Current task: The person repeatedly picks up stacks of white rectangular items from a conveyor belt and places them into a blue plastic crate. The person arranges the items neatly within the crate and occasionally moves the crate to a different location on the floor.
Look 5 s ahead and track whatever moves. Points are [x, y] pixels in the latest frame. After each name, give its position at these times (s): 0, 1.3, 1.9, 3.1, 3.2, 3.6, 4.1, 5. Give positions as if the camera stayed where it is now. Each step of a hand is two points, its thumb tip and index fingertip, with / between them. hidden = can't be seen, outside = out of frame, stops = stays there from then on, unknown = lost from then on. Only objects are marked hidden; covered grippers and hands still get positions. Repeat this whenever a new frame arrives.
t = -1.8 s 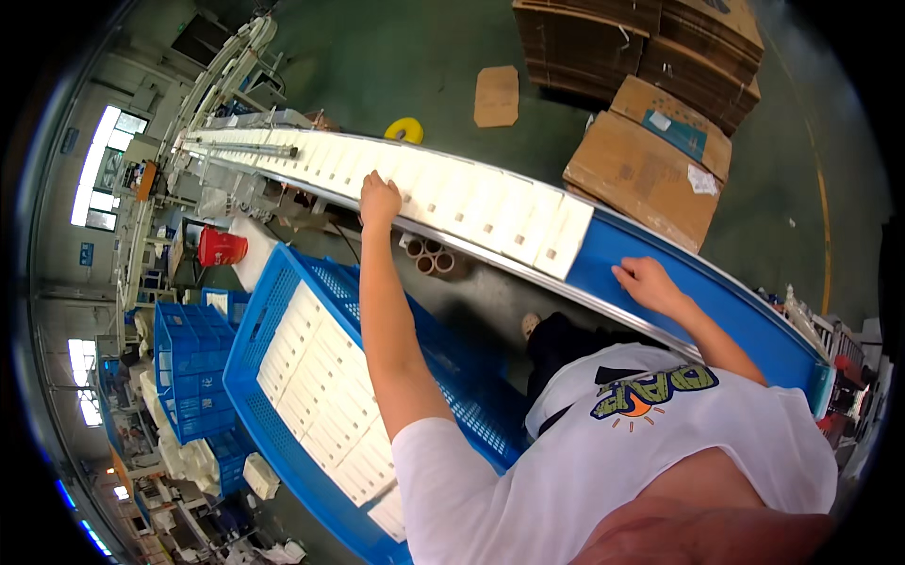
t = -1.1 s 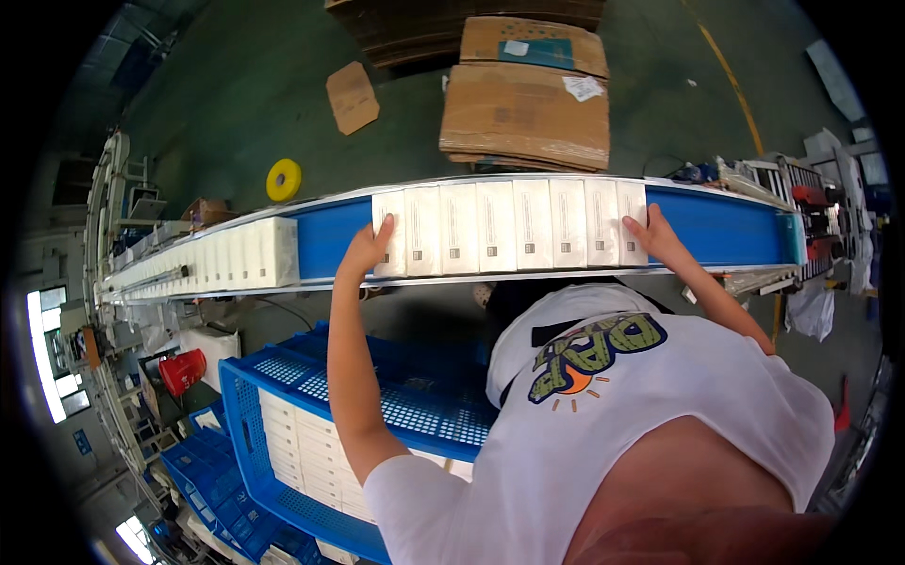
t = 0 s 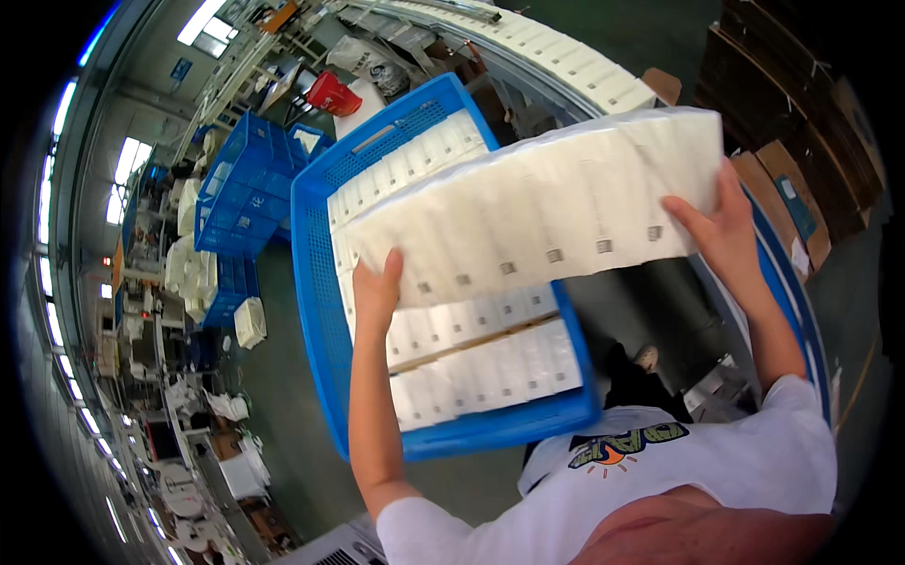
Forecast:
row of white tissue packs: [544, 205] [392, 151] stops
single white tissue pack: [635, 99] [683, 146] [612, 169] [325, 196] stops
row of white tissue packs: hidden hidden hidden hidden hidden [686, 149] [686, 149] [748, 263]
left hand: [397, 252]/[384, 239] [331, 242]/[326, 235] [544, 262]/[541, 216] [324, 189]/[316, 186] [310, 190]/[307, 189] [355, 236]/[353, 234] [568, 120]/[581, 107] [705, 160]/[689, 165]
right hand: [668, 198]/[693, 165] [696, 129]/[711, 145] [604, 235]/[641, 211] [537, 270]/[541, 278] [536, 270]/[542, 279] [537, 278]/[540, 278] [628, 254]/[634, 258] [801, 355]/[797, 361]

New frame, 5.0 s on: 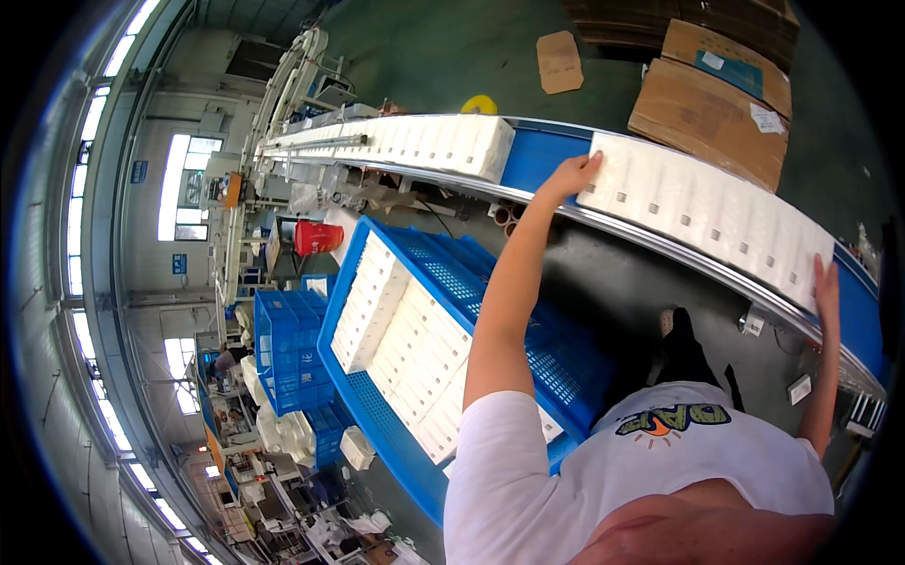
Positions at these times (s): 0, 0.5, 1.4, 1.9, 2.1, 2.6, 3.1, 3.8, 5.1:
row of white tissue packs: [707, 212] [739, 235] [392, 363] [398, 343] [400, 339] stops
row of white tissue packs: hidden hidden hidden hidden hidden [484, 234] [555, 176] [724, 228] [420, 383]
left hand: [599, 155]/[594, 164] [655, 184]/[641, 174] [358, 419]/[357, 408] [362, 375]/[356, 372] [373, 373]/[367, 369] [405, 342]/[405, 332] [447, 159]/[437, 159] [625, 176]/[611, 168] [394, 421]/[390, 417]
right hand: [816, 255]/[818, 257] [823, 283]/[830, 279] [408, 339]/[422, 288] [418, 309]/[428, 290] [427, 310]/[439, 292] [505, 317]/[516, 314] [772, 263]/[776, 263] [813, 276]/[827, 277] [437, 340]/[446, 313]

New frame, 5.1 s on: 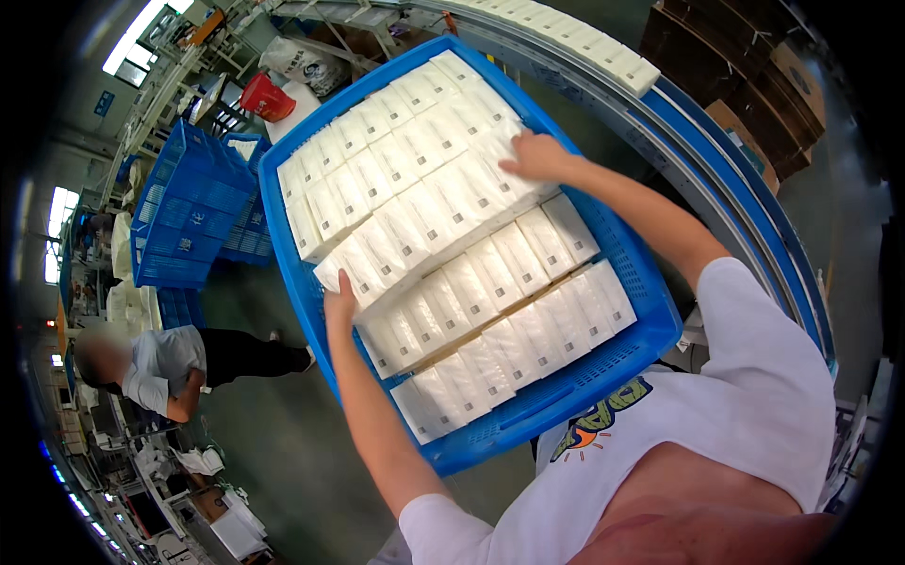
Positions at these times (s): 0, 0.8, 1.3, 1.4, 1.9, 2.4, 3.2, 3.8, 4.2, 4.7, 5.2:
row of white tissue packs: [428, 219] [466, 201] [438, 199] stops
row of white tissue packs: hidden [637, 75] [637, 75] [637, 94] [640, 99] [737, 207] [737, 138] [470, 275] [479, 274] [511, 255] [511, 255]
left hand: [342, 271]/[327, 270] [397, 217]/[380, 202] [558, 46]/[547, 36] [550, 38]/[541, 33] [561, 30]/[546, 32] [686, 125]/[671, 127] [686, 76]/[651, 64] [384, 315]/[364, 314] [409, 321]/[388, 299] [533, 180]/[524, 152] [592, 93]/[582, 80]
right hand: [504, 166]/[521, 147] [558, 173]/[575, 175] [758, 245]/[762, 255] [757, 264]/[761, 275] [747, 237]/[754, 249] [791, 273]/[791, 287] [823, 223]/[824, 221] [553, 221]/[572, 212] [601, 207]/[611, 208] [634, 266]/[624, 258] [744, 199]/[745, 213]

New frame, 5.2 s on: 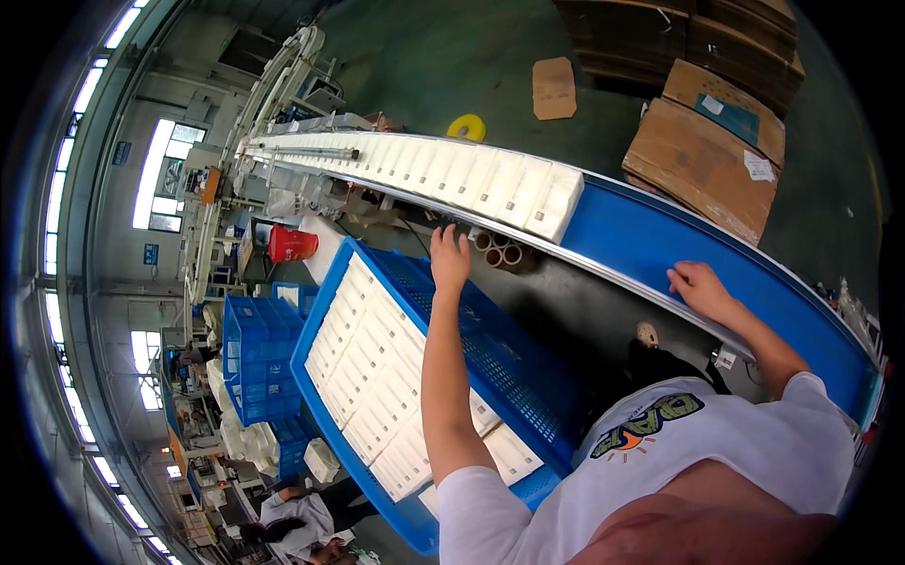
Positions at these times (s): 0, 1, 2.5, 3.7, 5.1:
row of white tissue packs: [445, 169] [510, 190] [717, 276] [532, 390] [476, 465]
single white tissue pack: [557, 202] [628, 229] [831, 349] hidden [536, 503]
left hand: [464, 238]/[452, 226] [399, 150]/[395, 160] [598, 206]/[583, 198] [354, 445]/[341, 418] [534, 453]/[529, 437]
right hand: [670, 276]/[681, 287] [687, 254]/[699, 268] [803, 329]/[805, 332] [758, 314]/[775, 257] [565, 450]/[600, 431]

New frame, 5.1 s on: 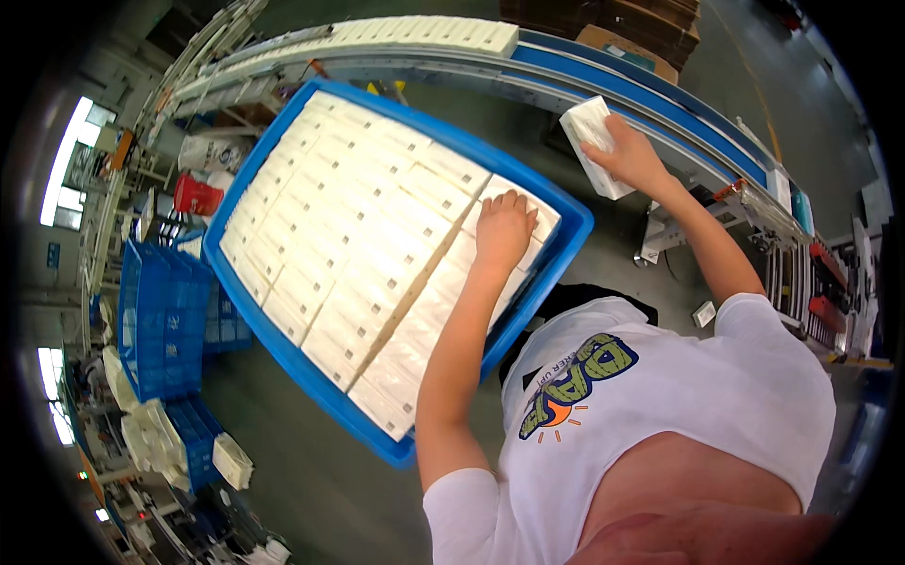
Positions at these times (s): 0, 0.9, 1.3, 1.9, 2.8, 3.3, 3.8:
row of white tissue packs: [271, 167] [271, 167] [275, 179] [257, 197] [231, 196] [193, 237] [182, 247]
single white tissue pack: [233, 240] [233, 240] [223, 267] [210, 291] [179, 258] [158, 261] [157, 254]
row of white tissue packs: [311, 201] [311, 201] [297, 205] [277, 230] [248, 227] [215, 251] [213, 256]
row of white tissue packs: [351, 237] [351, 237] [334, 241] [300, 265] [276, 266] [243, 275] [248, 276]
row of white tissue packs: [396, 268] [396, 268] [389, 274] [352, 293] [325, 309] [285, 309] [290, 308]
row of white tissue packs: [450, 304] [460, 317] [464, 317] [427, 334] [382, 373] [324, 361] [324, 352]
single white tissue pack: [597, 145] [549, 45] [533, 80] stops
blue plastic crate: [385, 261] [382, 260] [382, 256] [360, 266] [335, 290] [296, 304] [289, 293]
left hand: [535, 220]/[526, 202] [374, 420]/[362, 422] [367, 408]/[365, 403] [318, 402]/[313, 390] [257, 397]/[258, 376] [214, 330]/[219, 321] [210, 315]/[217, 307]
right hand: [585, 145]/[605, 134] [539, 70]/[552, 60] [465, 139]/[486, 117] [465, 160]/[470, 141] [475, 211]/[492, 178] [425, 317]/[441, 298] [434, 320]/[451, 305]

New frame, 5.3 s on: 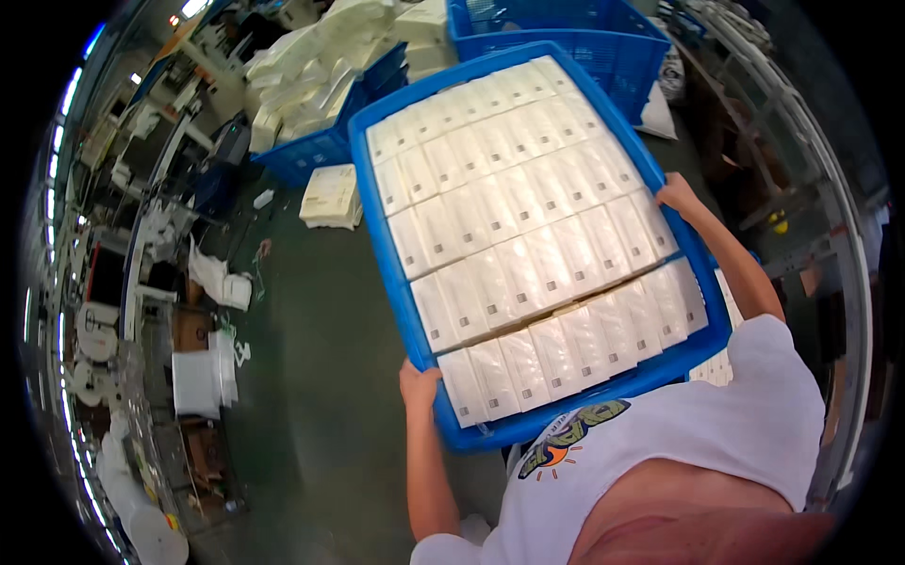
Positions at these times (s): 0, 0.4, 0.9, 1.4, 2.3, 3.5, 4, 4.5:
row of white tissue packs: [467, 102] [345, 262] [336, 294] [335, 273] hidden hidden hidden hidden
single white tissue pack: [380, 141] [327, 312] [334, 348] hidden hidden hidden hidden hidden
row of white tissue packs: [484, 145] [370, 274] [364, 302] [364, 277] hidden hidden hidden hidden
row of white tissue packs: [509, 205] [402, 290] [396, 307] [396, 282] hidden hidden hidden hidden
row of white tissue packs: [542, 268] [440, 306] [437, 316] [430, 287] hidden hidden hidden hidden
row of white tissue packs: [573, 350] [495, 326] [479, 314] [466, 295] hidden hidden hidden hidden
blue plastic crate: [530, 243] [439, 308] [415, 323] [410, 302] stops
blue plastic crate: [566, 35] [566, 35] [566, 35] [529, 25] [657, 163] [815, 343] [808, 321] [783, 295]
left hand: [439, 363]/[430, 345] [430, 406]/[423, 403] [461, 398]/[445, 412] [513, 297]/[511, 296] [557, 254]/[559, 262] [740, 322]/[734, 323] [752, 346]/[740, 340] [699, 282]/[691, 270]
right hand: [663, 204]/[661, 194] [464, 217]/[458, 209] [413, 249]/[408, 247] [554, 57]/[549, 52] [616, 141]/[614, 137] [748, 347]/[748, 347] [801, 341]/[795, 341] [788, 348]/[785, 355]

